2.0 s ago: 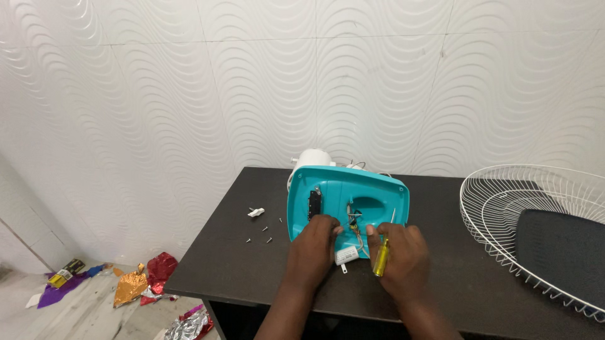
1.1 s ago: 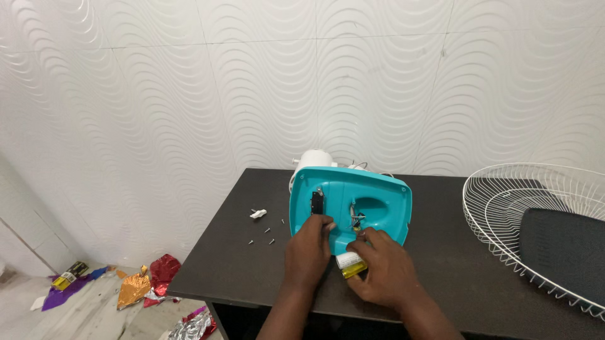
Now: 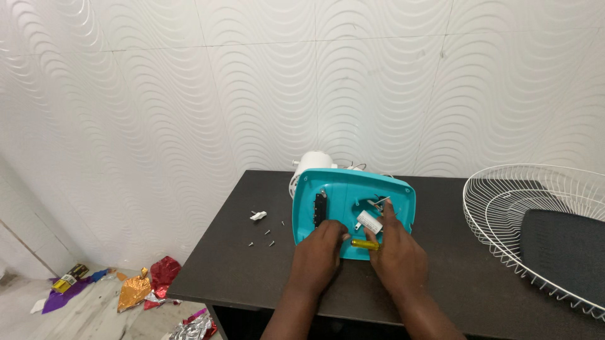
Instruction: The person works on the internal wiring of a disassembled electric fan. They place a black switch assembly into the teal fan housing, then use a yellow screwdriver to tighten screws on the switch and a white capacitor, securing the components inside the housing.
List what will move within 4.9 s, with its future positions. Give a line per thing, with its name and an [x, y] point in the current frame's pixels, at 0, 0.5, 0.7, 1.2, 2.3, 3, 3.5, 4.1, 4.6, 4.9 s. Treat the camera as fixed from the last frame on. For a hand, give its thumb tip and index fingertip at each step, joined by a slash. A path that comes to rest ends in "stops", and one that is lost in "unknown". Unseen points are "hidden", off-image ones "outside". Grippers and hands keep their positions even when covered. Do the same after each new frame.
yellow-handled screwdriver: [367, 245] [372, 241] [370, 242] [374, 246] [370, 252] [373, 243] [369, 239] [377, 248] [408, 238] [397, 238]
white cylindrical capacitor: [370, 222] [369, 220] [366, 220] [358, 227] [359, 226] [364, 221] [363, 222] [367, 231] [379, 246] [370, 247]
left hand: [345, 236]/[343, 233] [346, 236]/[343, 233] [348, 236]/[344, 234] [349, 242]/[346, 236] [351, 241]/[349, 236] [352, 236]/[352, 219] [351, 231]/[348, 229] [350, 228]/[347, 228] [355, 232]/[355, 236] [354, 234]/[357, 239]
right hand: [366, 234]/[388, 203] [368, 232]/[382, 211] [366, 235]/[374, 220] [364, 235]/[369, 224] [360, 236]/[369, 230] [362, 233]/[375, 214] [358, 236]/[369, 210] [361, 236]/[378, 223] [384, 233]/[368, 228] [375, 237]/[362, 230]

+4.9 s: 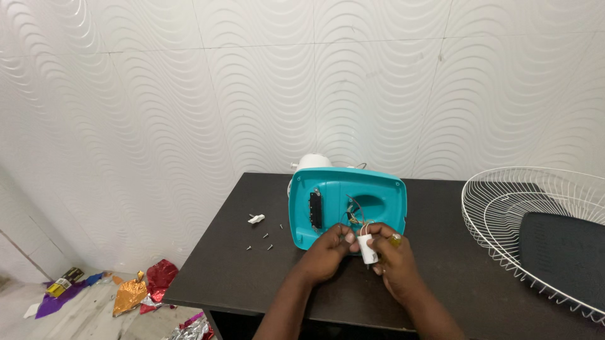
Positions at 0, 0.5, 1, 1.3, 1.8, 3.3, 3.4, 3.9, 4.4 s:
yellow-handled screwdriver: [395, 241] [397, 243] [380, 241] [394, 243] [377, 238] [372, 226] [373, 226] [378, 227] [383, 225]
white cylindrical capacitor: [368, 249] [377, 248] [361, 235] [357, 232] [354, 223] [364, 221] [365, 220] stops
left hand: [352, 237]/[355, 241] [349, 229]/[353, 239] [351, 236]/[356, 239] [351, 235]/[352, 237] [346, 234]/[345, 233] [342, 231]/[340, 229] [342, 231]/[340, 228] [349, 230]/[346, 225] [353, 229]/[350, 226]
right hand: [373, 239]/[360, 232] [375, 236]/[369, 230] [370, 238]/[370, 227] [374, 232]/[366, 225] [366, 229]/[378, 215] [359, 222]/[372, 216] [363, 222]/[374, 214] [363, 222]/[377, 216] [369, 221]/[382, 217]

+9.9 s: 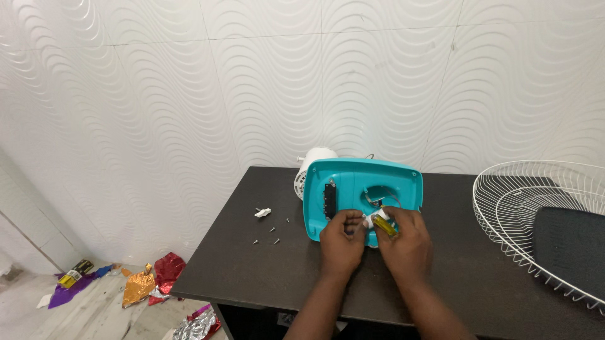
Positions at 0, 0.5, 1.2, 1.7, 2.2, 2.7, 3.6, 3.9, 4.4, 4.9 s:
yellow-handled screwdriver: [385, 226] [385, 225] [376, 230] [377, 228] [379, 228] [382, 226] [380, 226] [381, 227] [402, 233] [377, 242]
white cylindrical capacitor: [377, 217] [373, 221] [369, 223] stops
left hand: [366, 222]/[361, 214] [367, 224]/[359, 214] [362, 224]/[358, 214] [363, 227]/[359, 219] [366, 230]/[359, 216] [372, 230]/[357, 223] [366, 236]/[356, 219] [364, 232]/[357, 216] [368, 232]/[357, 217] [361, 234]/[356, 216]
right hand: [376, 225]/[387, 209] [375, 226]/[389, 218] [372, 232]/[374, 215] [370, 230]/[373, 214] [365, 222]/[380, 212] [367, 220]/[385, 212] [365, 220]/[391, 208] [366, 221]/[391, 210] [391, 226]/[389, 228] [364, 235]/[373, 228]

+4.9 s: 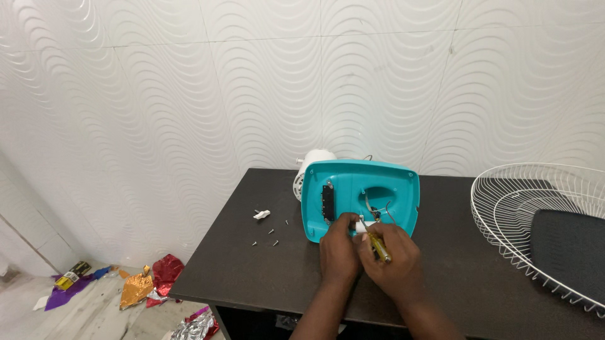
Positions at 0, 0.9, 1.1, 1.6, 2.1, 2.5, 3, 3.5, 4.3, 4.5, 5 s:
yellow-handled screwdriver: [376, 244] [373, 243] [380, 230] [376, 245] [375, 245] [376, 245] [375, 245] [378, 244] stops
right hand: [363, 237]/[371, 229] [359, 234]/[380, 246] [365, 229]/[380, 223] [361, 232]/[382, 248] [362, 234]/[371, 230] [363, 235]/[370, 229] [362, 238]/[370, 229] [363, 233]/[371, 228] [365, 233]/[383, 245] [366, 231]/[378, 232] [368, 237]/[374, 228]

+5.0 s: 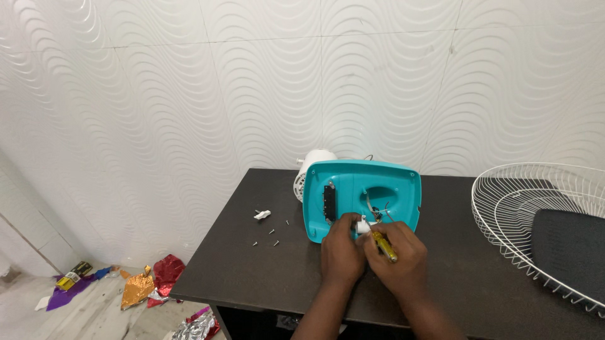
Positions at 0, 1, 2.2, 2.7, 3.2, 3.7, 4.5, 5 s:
right hand: [368, 236]/[375, 228] [368, 236]/[381, 242] [372, 240]/[380, 232] [371, 240]/[379, 230] [372, 243]/[375, 233] [364, 245]/[365, 230] [373, 245]/[375, 230] [369, 241]/[382, 241]

